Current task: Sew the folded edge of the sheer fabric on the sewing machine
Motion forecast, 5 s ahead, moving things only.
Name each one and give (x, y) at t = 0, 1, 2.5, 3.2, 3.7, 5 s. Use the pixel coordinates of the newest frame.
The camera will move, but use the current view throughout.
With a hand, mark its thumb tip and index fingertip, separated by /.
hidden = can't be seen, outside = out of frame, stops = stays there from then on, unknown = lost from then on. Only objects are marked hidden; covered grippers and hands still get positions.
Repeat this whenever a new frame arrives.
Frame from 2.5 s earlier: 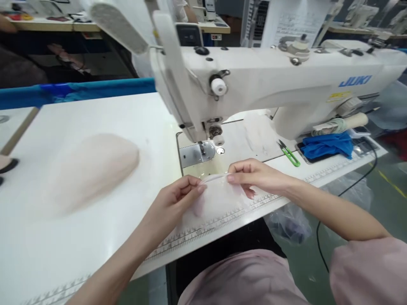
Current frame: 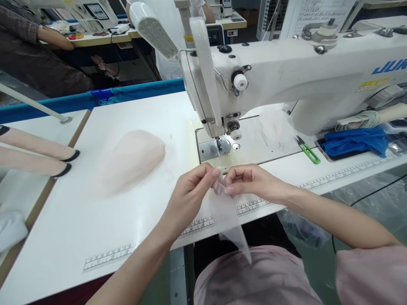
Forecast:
sheer pale pink fabric piece: (227, 212) (221, 188) (220, 178) (221, 182) (222, 174) (225, 171)
left hand: (220, 168)/(217, 190) (222, 169)/(208, 170) (214, 163)/(214, 164) (216, 170)/(221, 172) (214, 164)/(213, 154) (219, 167)/(225, 156)
right hand: (225, 194)/(230, 191) (219, 167)/(223, 168) (227, 163)/(226, 165) (229, 174)/(234, 180) (225, 156)/(226, 161) (229, 156)/(228, 154)

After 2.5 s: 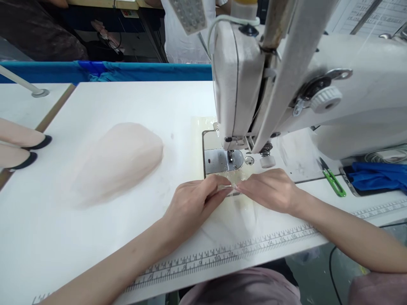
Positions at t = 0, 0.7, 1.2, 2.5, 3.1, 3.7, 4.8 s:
sheer pale pink fabric piece: (234, 208) (234, 214) (231, 195) (236, 193) (235, 190) (235, 186) (238, 184)
left hand: (229, 187)/(227, 186) (231, 198)/(235, 199) (223, 181)/(225, 169) (230, 187)/(239, 174) (230, 181)/(236, 168) (229, 181)/(236, 168) (219, 184)/(232, 187)
right hand: (243, 187)/(241, 189) (245, 203)/(249, 211) (238, 172)/(238, 177) (243, 175)/(241, 169) (242, 171)/(241, 165) (245, 170)/(244, 164) (253, 185)/(249, 190)

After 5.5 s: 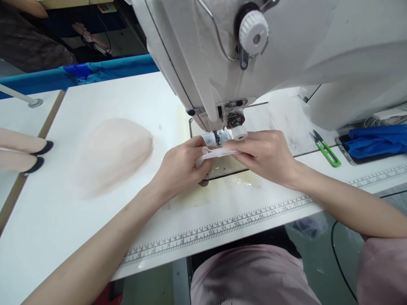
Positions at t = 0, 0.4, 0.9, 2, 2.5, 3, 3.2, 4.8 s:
sheer pale pink fabric piece: (219, 153) (217, 154) (226, 173) (221, 160) (223, 163) (222, 161) (222, 160) (217, 154)
left hand: (212, 157)/(209, 168) (216, 155)/(206, 176) (220, 183)/(226, 176) (213, 162)/(223, 151) (215, 173)/(224, 160) (214, 174)/(225, 161) (214, 170)/(224, 157) (209, 157)/(220, 147)
right hand: (234, 146)/(223, 149) (235, 148)/(225, 150) (236, 170)/(238, 179) (231, 151)/(227, 158) (232, 156)/(231, 164) (231, 157)/(230, 164) (232, 154)/(228, 159) unknown

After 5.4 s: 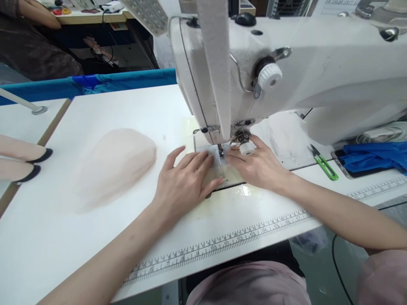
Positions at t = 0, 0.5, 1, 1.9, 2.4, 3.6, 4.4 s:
left hand: (219, 176)/(213, 158) (207, 169)/(221, 162) (207, 176)/(223, 163) (211, 180)/(225, 166) (217, 181)/(224, 174) (217, 181)/(226, 169) (218, 181)/(226, 168)
right hand: (240, 157)/(230, 161) (240, 165)/(228, 166) (235, 162)/(229, 158) (233, 164)/(228, 160) (231, 188)/(228, 173) (236, 172)/(233, 178) (233, 172)/(227, 173)

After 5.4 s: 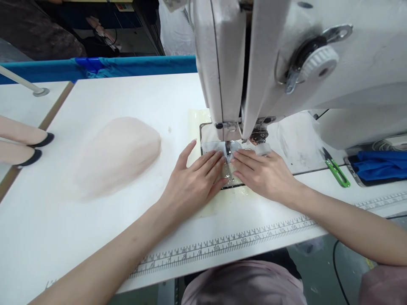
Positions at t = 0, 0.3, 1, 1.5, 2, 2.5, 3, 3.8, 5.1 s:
sheer pale pink fabric piece: (228, 153) (227, 151) (222, 155) (190, 206) (207, 197) (215, 186) (220, 180) stops
left hand: (226, 178)/(229, 160) (226, 170)/(232, 150) (210, 173)/(226, 158) (202, 167)/(198, 168) (212, 165)/(205, 182) (221, 176)/(213, 178) (230, 186)/(225, 178) (226, 186)/(218, 179) (220, 180)/(225, 180)
right hand: (236, 170)/(232, 162) (237, 166)/(232, 157) (252, 157)/(242, 159) (224, 188)/(227, 184) (228, 193)/(227, 187) (226, 195)/(228, 184) (235, 189)/(230, 175) (234, 179)/(233, 177) (234, 178)/(233, 174)

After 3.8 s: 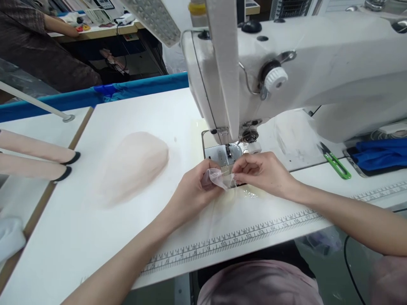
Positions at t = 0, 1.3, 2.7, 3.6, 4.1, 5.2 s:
sheer pale pink fabric piece: (223, 180) (221, 182) (221, 185) (220, 193) (224, 203) (223, 183)
left hand: (227, 185)/(220, 179) (221, 179)/(226, 180) (221, 180)/(226, 180) (225, 184)/(227, 178) (228, 191)/(234, 188) (231, 190)/(241, 176)
right hand: (234, 178)/(233, 176) (233, 176)/(232, 173) (233, 179)/(231, 177) (237, 179)/(236, 183) (239, 197)/(243, 201) (237, 160)/(236, 163)

